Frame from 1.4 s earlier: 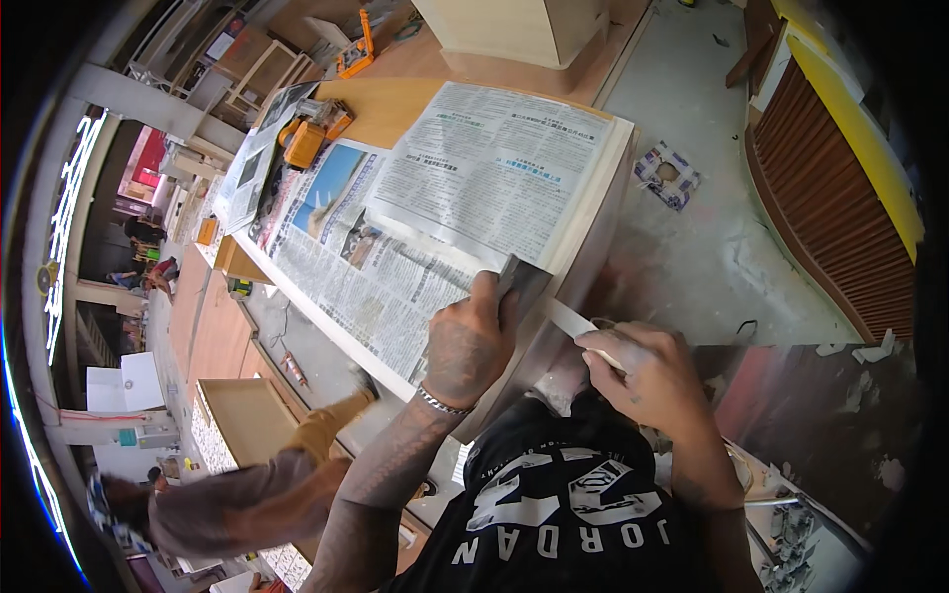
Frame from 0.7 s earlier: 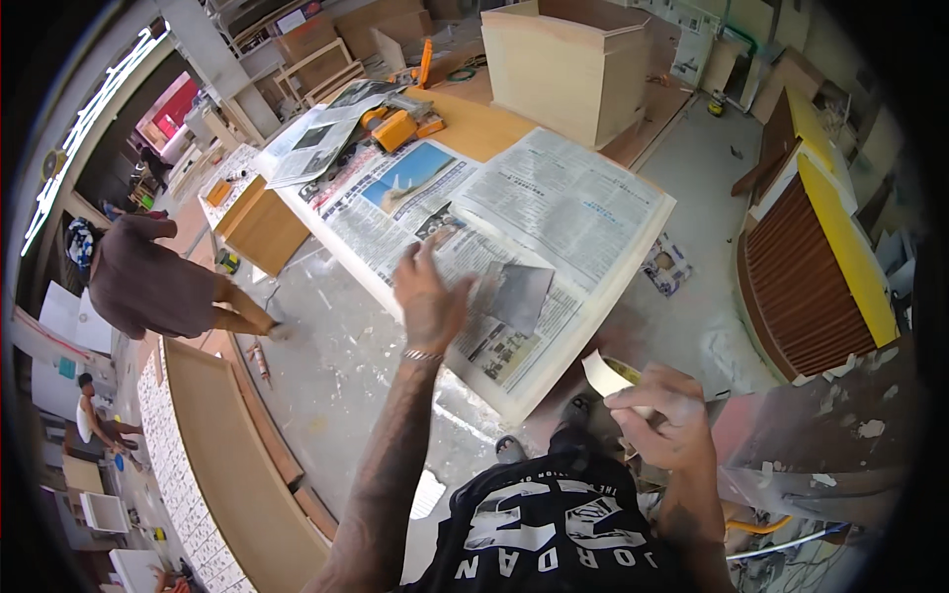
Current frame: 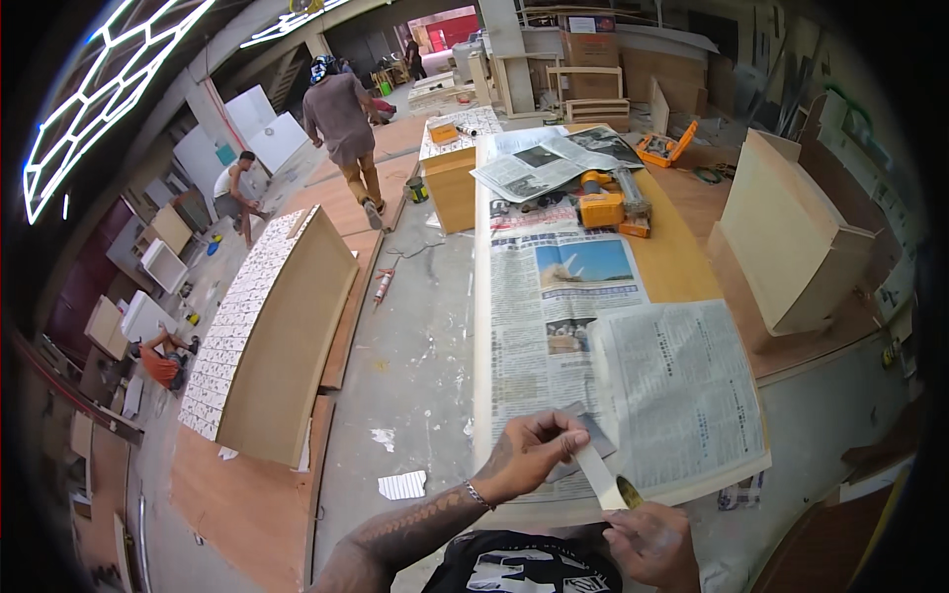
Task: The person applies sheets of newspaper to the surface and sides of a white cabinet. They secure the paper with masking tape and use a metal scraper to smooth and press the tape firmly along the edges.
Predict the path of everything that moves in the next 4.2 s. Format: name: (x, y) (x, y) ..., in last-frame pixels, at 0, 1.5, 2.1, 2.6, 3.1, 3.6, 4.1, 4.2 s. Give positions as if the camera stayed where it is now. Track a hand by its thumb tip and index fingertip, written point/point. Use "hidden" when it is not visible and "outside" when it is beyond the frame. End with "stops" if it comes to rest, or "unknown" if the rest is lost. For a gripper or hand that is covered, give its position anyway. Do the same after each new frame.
roll of masking tape: (624, 497) (769, 506) (762, 503) (769, 500) (759, 503) (753, 503) (744, 503) (744, 502)
left hand: (583, 433)/(583, 434) (715, 294)/(703, 288) (709, 294)/(704, 289) (712, 291)/(705, 287) (710, 291)/(704, 286) (716, 293)/(715, 275) (747, 489)/(761, 449) (749, 489)/(762, 449)
right hand: (607, 528)/(609, 517) (765, 511)/(764, 499) (762, 504)/(759, 492) (770, 504)/(768, 492) (762, 505)/(758, 495) (750, 502)/(747, 492) stops

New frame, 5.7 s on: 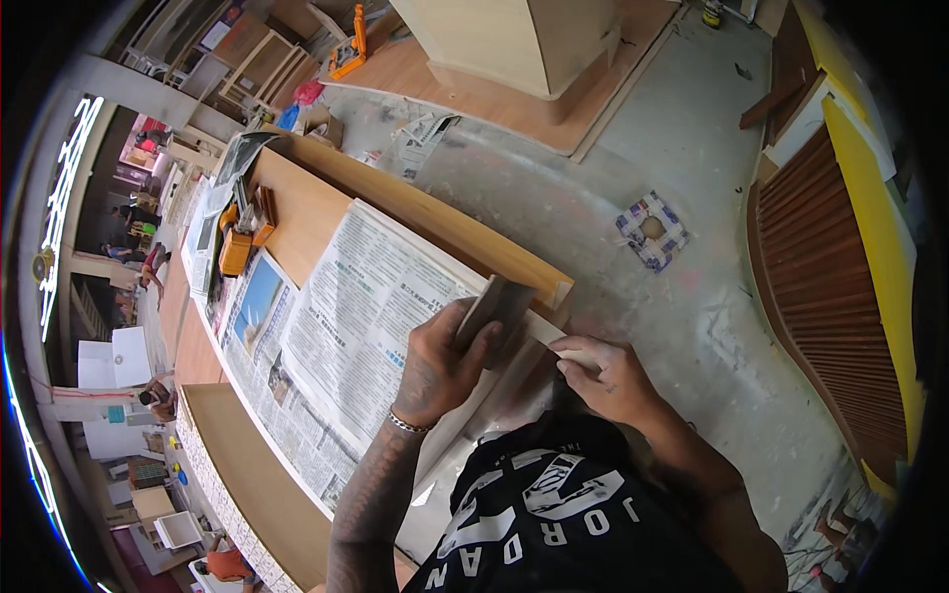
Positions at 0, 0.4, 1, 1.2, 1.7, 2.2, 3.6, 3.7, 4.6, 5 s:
flat metal scraper: (497, 313) (508, 317) (508, 318) (502, 312) (347, 387) (336, 402) stops
roll of masking tape: (580, 359) (578, 359) (781, 164) (739, 180) (684, 211) (571, 274) (543, 269) (550, 264) (588, 216) (688, 245)
left hand: (491, 325)/(485, 306) (505, 331)/(498, 313) (511, 336)/(504, 315) (505, 327)/(496, 316) (336, 406)/(325, 398) (393, 479)/(372, 458) (318, 167)/(307, 150) (307, 144)/(285, 130) (432, 233)/(372, 226) (367, 410)/(305, 421)
right hand: (565, 361)/(556, 343) (575, 363)/(566, 339) (779, 144)/(780, 131) (753, 180)/(752, 166) (613, 399)/(622, 399) (521, 301)/(512, 279) (527, 325)/(522, 307) (532, 317)/(528, 304) (572, 227)/(564, 224) (668, 252)/(662, 249)

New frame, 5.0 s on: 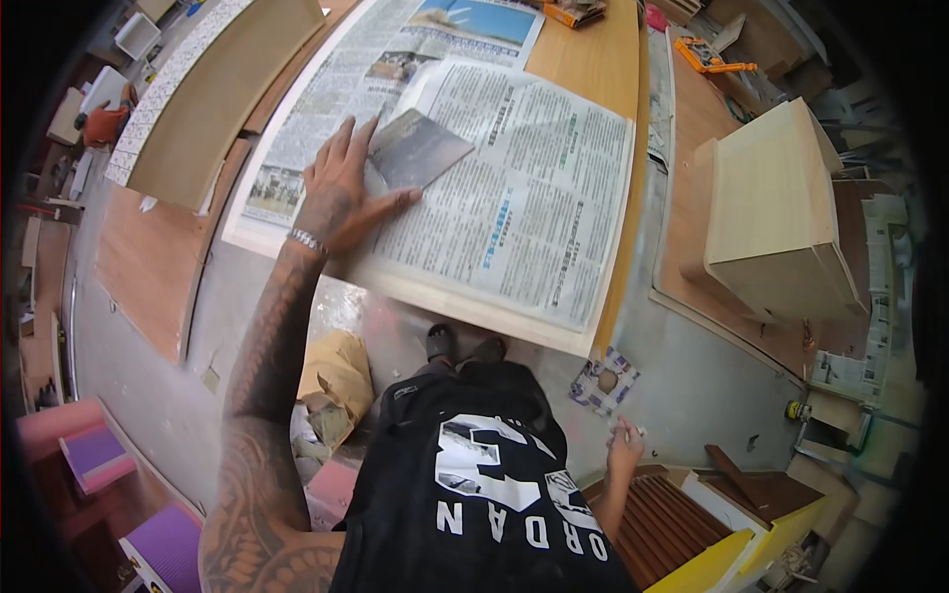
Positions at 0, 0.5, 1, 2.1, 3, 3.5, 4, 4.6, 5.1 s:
flat metal scraper: (418, 150) (415, 135) (396, 205) (444, 205) stops
roll of masking tape: (629, 436) (622, 376) (669, 389) (602, 478) (677, 359) (704, 297) (701, 218) (689, 151) hidden
loose newspaper sheet with blue headline: (658, 136) (658, 136) (658, 136) (658, 136) (658, 136) (658, 136) (658, 136) (648, 109) (729, 191)
left hand: (410, 186)/(366, 114) (405, 169)/(367, 105) (347, 213)/(344, 194) (300, 30)/(330, 1) (215, 172)/(209, 169) (745, 31)/(734, 26) (691, 249)/(680, 255) (685, 209)/(677, 214) (671, 194)/(674, 201)
right hand: (619, 420)/(618, 413) (609, 374)/(608, 363) (661, 382)/(658, 375) (613, 459)/(612, 450) (678, 352)/(672, 355) (703, 285)/(698, 287) (660, 233)/(663, 227) (681, 147)/(682, 147) (776, 236)/(771, 233)

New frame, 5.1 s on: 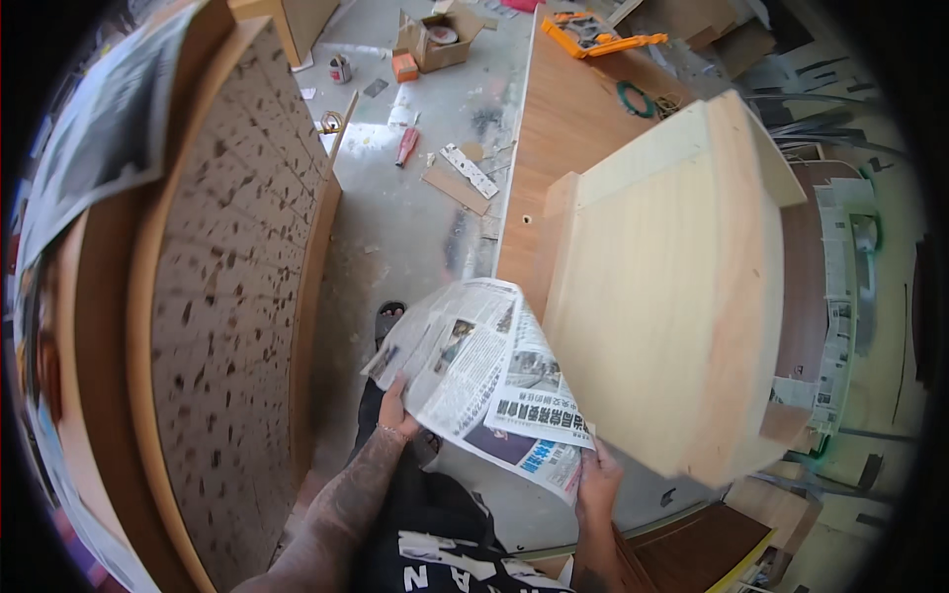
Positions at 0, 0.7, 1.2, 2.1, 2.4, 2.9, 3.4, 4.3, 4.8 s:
roll of masking tape: hidden hidden hidden hidden hidden (444, 580) (436, 579) (144, 360) (204, 557)
loose newspaper sheet with blue headline: (482, 378) (448, 567) outside outside outside outside outside (218, 525) (195, 511)
left hand: (400, 366)/(422, 360) (287, 535)/(362, 512) outside outside outside outside outside outside outside
right hand: (583, 445)/(583, 429) (644, 539)/(643, 529) (605, 564)/(602, 551) outside outside (434, 573)/(428, 561) (434, 579)/(431, 579) (126, 372)/(126, 348) (218, 572)/(199, 571)

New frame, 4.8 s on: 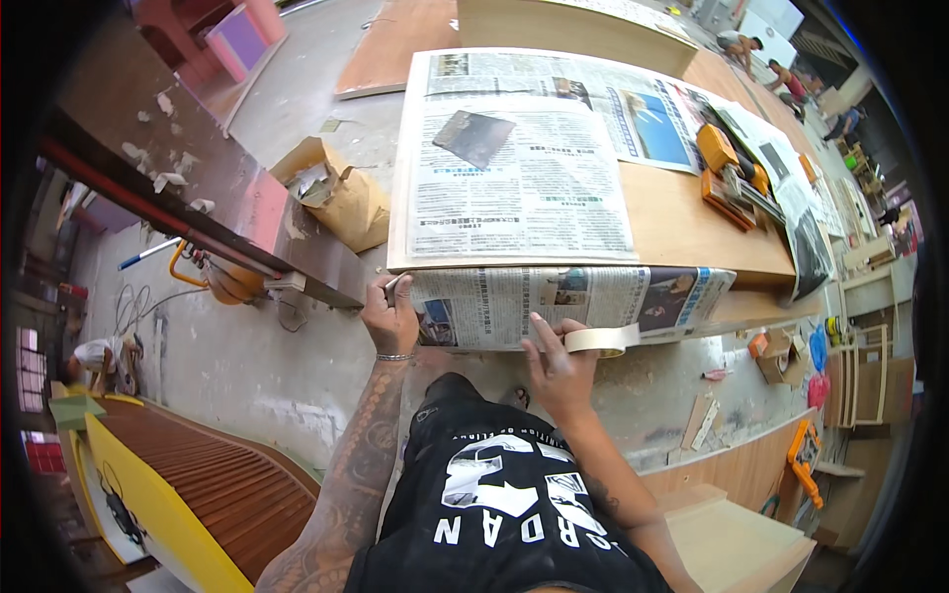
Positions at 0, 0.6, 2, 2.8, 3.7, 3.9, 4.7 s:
roll of masking tape: (596, 342) (615, 316) (645, 306) (686, 301) (749, 336) (758, 321) (626, 341)
loose newspaper sheet with blue headline: (564, 304) (537, 315) (516, 314) (522, 314) (559, 318) (563, 311) (554, 305)
left hand: (406, 273)/(395, 278) (456, 353)/(455, 317) (428, 325)/(412, 303) (419, 280)/(417, 268) (409, 276)/(411, 265) stops
right hand: (535, 338)/(540, 314) (553, 317)/(566, 299) (596, 293)/(596, 289) (639, 288)/(643, 276) (715, 305)/(716, 306) (735, 293)/(738, 293) (579, 305)/(628, 293)

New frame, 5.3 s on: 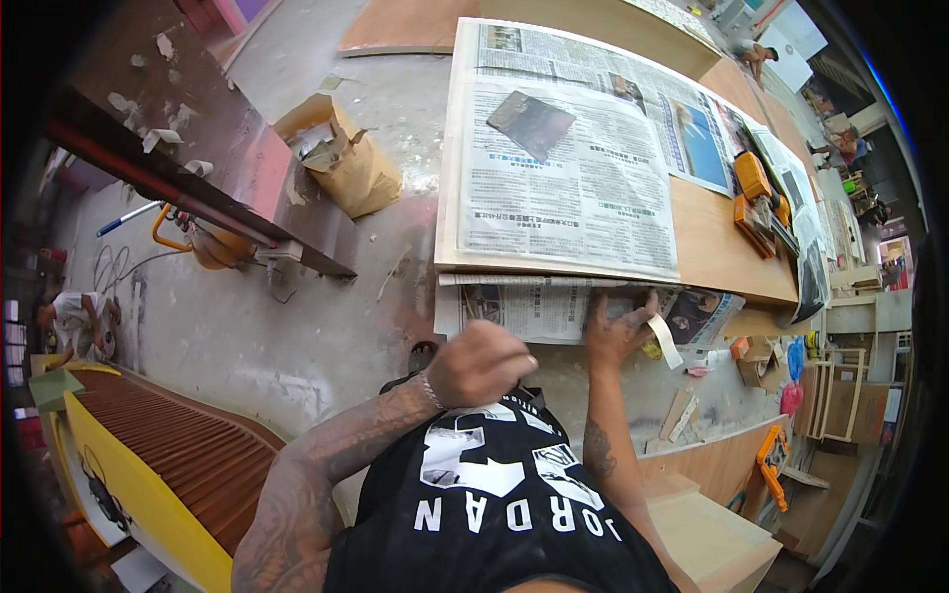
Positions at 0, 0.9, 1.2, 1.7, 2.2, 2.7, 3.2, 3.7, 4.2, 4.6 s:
roll of masking tape: (657, 334) (701, 342) (718, 338) (728, 342) (757, 357) (742, 345) (739, 338) hidden hidden hidden
loose newspaper sheet with blue headline: (578, 313) (585, 317) (580, 316) (587, 311) (605, 314) (606, 312) (609, 313) (603, 317) (598, 317) (605, 307)
left hand: (516, 364)/(533, 356) (496, 317)/(495, 286) (489, 318)/(486, 289) (487, 319)/(482, 291) (484, 316)/(480, 290) (479, 313)/(471, 290) (478, 311)/(472, 289) (470, 313)/(465, 292) (491, 317)/(481, 292) (538, 285)/(548, 277)
right hand: (600, 292)/(652, 287) (651, 305)/(679, 304) (671, 309)/(695, 308) (690, 309)/(708, 295) (739, 314)/(746, 310) (732, 307)/(725, 308) (724, 306)/(719, 301) (728, 319)/(727, 302) (722, 336)/(726, 328) (730, 321)/(733, 315)

